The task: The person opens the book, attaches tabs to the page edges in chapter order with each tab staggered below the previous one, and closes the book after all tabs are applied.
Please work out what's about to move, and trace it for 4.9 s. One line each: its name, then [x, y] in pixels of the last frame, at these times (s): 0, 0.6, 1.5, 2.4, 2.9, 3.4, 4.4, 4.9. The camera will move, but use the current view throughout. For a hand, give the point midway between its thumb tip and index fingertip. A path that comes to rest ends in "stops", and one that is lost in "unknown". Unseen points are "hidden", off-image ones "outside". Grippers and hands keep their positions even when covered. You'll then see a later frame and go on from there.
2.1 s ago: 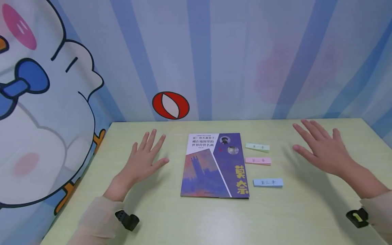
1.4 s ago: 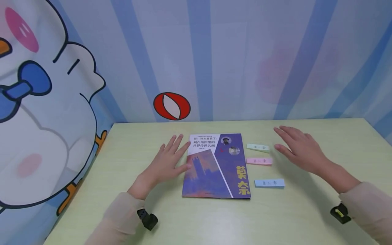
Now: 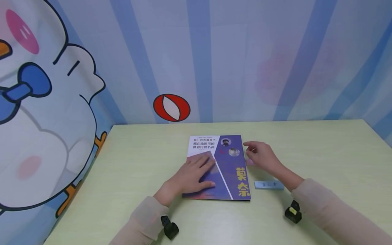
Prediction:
right hand: [241, 146] [240, 148] [239, 145] [236, 146] [235, 143] [234, 140] [232, 137] [227, 134]

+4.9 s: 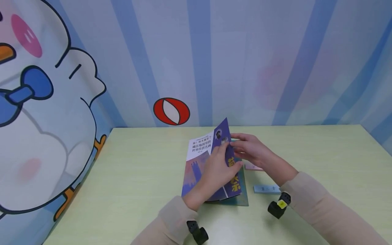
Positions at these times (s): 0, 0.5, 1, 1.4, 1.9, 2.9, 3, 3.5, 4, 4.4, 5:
purple art book: [214, 167] [214, 168] [213, 169] [211, 168] [203, 168] [185, 168] stops
left hand: [231, 149] [225, 148] [211, 144] [198, 142] [176, 143] [139, 151] [137, 154] [136, 164] [139, 167] [158, 153] [191, 152]
right hand: [227, 138] [221, 136] [209, 133] [198, 135] [189, 145] [174, 172] [174, 175] [172, 188] [174, 194] stops

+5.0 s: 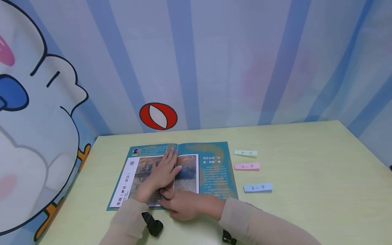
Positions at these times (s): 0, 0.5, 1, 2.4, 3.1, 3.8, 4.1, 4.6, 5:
right hand: [167, 200] [167, 201] [171, 193] [228, 153] [243, 147] [248, 149] [246, 150] [243, 152] [241, 153]

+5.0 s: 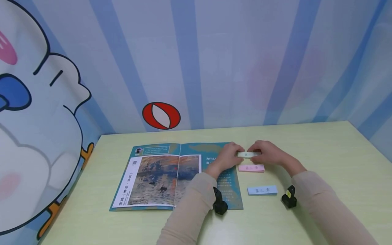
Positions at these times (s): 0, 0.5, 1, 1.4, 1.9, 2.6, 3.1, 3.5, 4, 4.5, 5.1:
pale green sticky tab pad: [249, 155] [249, 155] [249, 153] [249, 152] [250, 154] [250, 169] [248, 182] [245, 194] [243, 205] [242, 210] [240, 206]
pale green tab with handwriting: [249, 154] [249, 154] [249, 152] [249, 151] [250, 154] [250, 168] [248, 182] [245, 194] [243, 206] [243, 209] [239, 206]
left hand: [241, 152] [241, 153] [240, 152] [241, 151] [243, 154] [241, 168] [238, 181] [236, 193] [233, 203] [234, 207] [232, 204]
right hand: [245, 153] [245, 153] [244, 151] [245, 151] [246, 154] [245, 169] [243, 181] [241, 192] [237, 202] [236, 205] [240, 196]

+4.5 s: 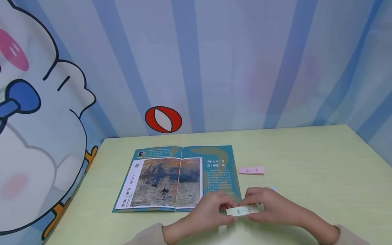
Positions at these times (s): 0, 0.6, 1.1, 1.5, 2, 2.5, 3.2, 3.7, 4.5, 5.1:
pale green sticky tab pad: [243, 211] [240, 207] [239, 205] [239, 206] [240, 204] [250, 202] [268, 220] stops
pale green tab with handwriting: [243, 210] [240, 207] [238, 204] [238, 204] [240, 202] [243, 189] [247, 172] [244, 160] [242, 149] [239, 152]
left hand: [234, 208] [232, 205] [231, 202] [231, 200] [232, 200] [241, 199] [256, 214] [253, 202] [225, 165] [228, 157]
right hand: [237, 206] [240, 198] [240, 195] [240, 197] [245, 192] unknown

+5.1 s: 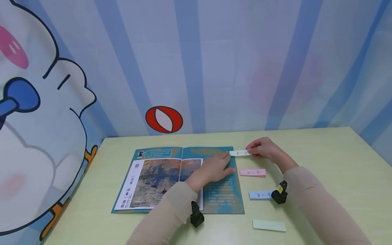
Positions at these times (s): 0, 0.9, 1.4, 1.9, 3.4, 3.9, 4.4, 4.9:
left hand: [230, 158] [233, 158] [235, 158] [235, 156] [231, 155] [230, 157] [226, 159] [217, 161]

